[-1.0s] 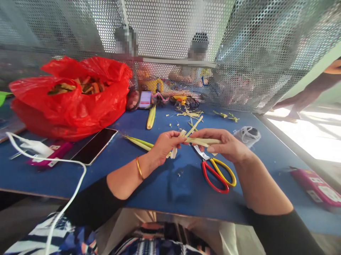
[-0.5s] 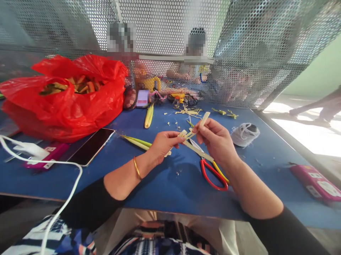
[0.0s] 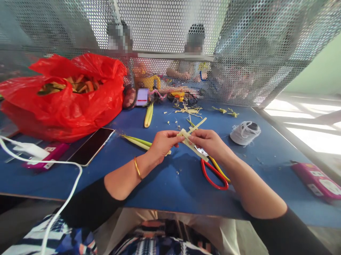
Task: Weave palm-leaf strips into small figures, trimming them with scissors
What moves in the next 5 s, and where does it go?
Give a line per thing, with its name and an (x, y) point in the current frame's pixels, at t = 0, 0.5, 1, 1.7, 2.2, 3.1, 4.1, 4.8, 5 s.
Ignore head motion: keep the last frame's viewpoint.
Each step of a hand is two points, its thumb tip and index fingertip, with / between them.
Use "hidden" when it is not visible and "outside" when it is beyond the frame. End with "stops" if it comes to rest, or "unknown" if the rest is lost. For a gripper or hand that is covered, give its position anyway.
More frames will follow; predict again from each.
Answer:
pale woven palm-leaf strips: (184, 135) (184, 136) (185, 137) (191, 152) (188, 145) (176, 128) (178, 133) (185, 142) (185, 143)
left hand: (189, 138)/(186, 136) (190, 139)/(187, 136) (188, 141)/(187, 138) (202, 160)/(194, 161) (196, 148)/(192, 153) (185, 126)/(181, 129) (188, 132)/(182, 137) (190, 141)/(188, 147) (192, 142)/(190, 148)
right hand: (186, 137)/(191, 145) (187, 140)/(191, 147) (184, 136)/(189, 136) (197, 120)/(201, 128) (200, 123)/(202, 121) (172, 146)/(178, 158) (184, 139)/(189, 149) (187, 133)/(190, 139) (194, 126)/(198, 136)

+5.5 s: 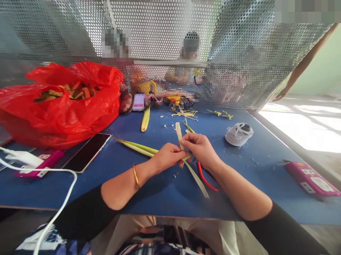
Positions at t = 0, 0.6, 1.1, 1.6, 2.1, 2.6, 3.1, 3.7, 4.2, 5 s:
pale woven palm-leaf strips: (184, 154) (174, 133) (177, 134) (175, 134) (174, 134) (173, 138) (180, 145) (182, 152) (185, 158) (182, 145)
left hand: (194, 153)/(190, 164) (179, 133)/(179, 134) (183, 136)/(183, 136) (181, 136)/(180, 132) (178, 137)/(179, 133) (184, 138)/(178, 140) (187, 145)/(185, 150) (191, 150)/(188, 159) (194, 160)/(188, 167) (187, 144)/(188, 149)
right hand: (177, 142)/(182, 146) (188, 132)/(187, 139) (174, 144)/(172, 149) (175, 146)/(179, 154) (182, 138)/(182, 134) (181, 144)/(182, 152) (181, 136)/(183, 141) (183, 135)/(186, 141) (179, 141)/(183, 145) (180, 135)/(183, 142)

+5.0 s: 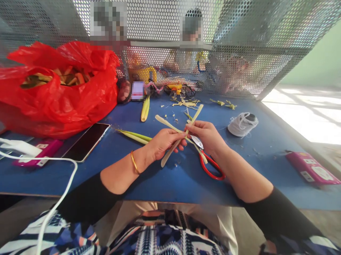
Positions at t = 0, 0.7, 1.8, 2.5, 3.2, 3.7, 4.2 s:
pale woven palm-leaf strips: (184, 135) (176, 123) (187, 121) (184, 118) (177, 124) (177, 127) (186, 141)
left hand: (190, 134)/(191, 139) (181, 124)/(181, 122) (164, 104)/(186, 114) (183, 121)/(185, 125) (179, 122)/(177, 116) (182, 123)/(181, 125) (193, 136)/(192, 145)
right hand: (183, 125)/(186, 132) (176, 134)/(179, 144) (195, 121)/(197, 126) (193, 122)/(195, 129) (181, 131)/(185, 141) (186, 128)/(190, 138) (185, 128)/(188, 135)

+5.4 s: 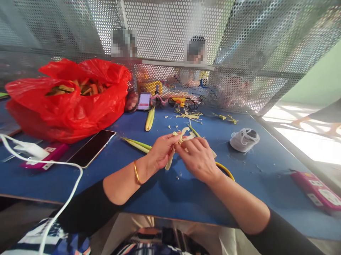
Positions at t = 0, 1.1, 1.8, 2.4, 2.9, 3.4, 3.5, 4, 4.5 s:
pale woven palm-leaf strips: (178, 138) (174, 138) (187, 142) (183, 140) (184, 141) (184, 142) (185, 143) (185, 146) (189, 155)
left hand: (185, 137)/(185, 134) (182, 137)/(177, 133) (193, 146)/(190, 147) (187, 142)/(178, 138) (185, 144)/(178, 140) (188, 146)/(181, 144) (188, 146)/(181, 144) (189, 150)/(182, 145) (193, 157)/(189, 158)
right hand: (180, 148)/(176, 147) (185, 146)/(178, 142) (189, 139)/(190, 144) (190, 141)/(190, 141) (195, 137)/(193, 134) (188, 143)/(192, 149) (189, 144)/(193, 150) (187, 147)/(190, 152) (185, 147)/(188, 150)

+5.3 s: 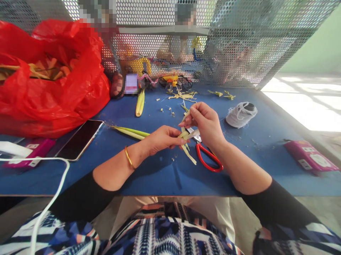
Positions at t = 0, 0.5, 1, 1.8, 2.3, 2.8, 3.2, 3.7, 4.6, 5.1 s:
pale woven palm-leaf strips: (184, 135) (181, 129) (169, 118) (171, 116) (169, 116) (170, 119) (175, 126) (179, 133) stops
left hand: (191, 143)/(187, 146) (189, 135)/(188, 139) (177, 116)/(176, 122) (180, 116)/(177, 120) (177, 115)/(176, 118) (176, 119)/(173, 122) (183, 117)/(179, 129) (189, 132)/(185, 139) (185, 121)/(186, 134) (185, 129)/(183, 135)
right hand: (188, 106)/(191, 114) (184, 111)/(185, 113) (180, 124)/(182, 131) (172, 135)/(171, 138) (175, 129)/(170, 121) (177, 125)/(181, 135) (180, 114)/(183, 123) (180, 119)/(181, 120) (187, 106)/(188, 112) (178, 116)/(181, 123)

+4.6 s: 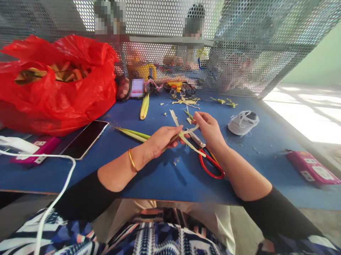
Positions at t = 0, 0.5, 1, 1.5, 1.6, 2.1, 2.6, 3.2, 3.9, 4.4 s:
pale woven palm-leaf strips: (182, 134) (183, 135) (175, 117) (177, 121) (176, 121) (175, 126) (178, 126) (178, 128) (182, 133) (181, 137)
left hand: (189, 126)/(190, 139) (189, 135)/(187, 140) (179, 121)/(182, 116) (181, 125)/(184, 124) (180, 125)/(182, 126) (182, 126)/(181, 128) (185, 127)/(182, 126) (184, 126)/(182, 130) (191, 133)/(188, 138) (187, 140)/(186, 147)
right hand: (192, 112)/(192, 118) (183, 122)/(185, 128) (173, 134)/(173, 137) (173, 136)/(175, 144) (175, 131)/(178, 142) (182, 124)/(187, 128) (188, 119)/(191, 123) (187, 119)/(191, 124) (183, 123)/(184, 129) (178, 131)/(179, 135)

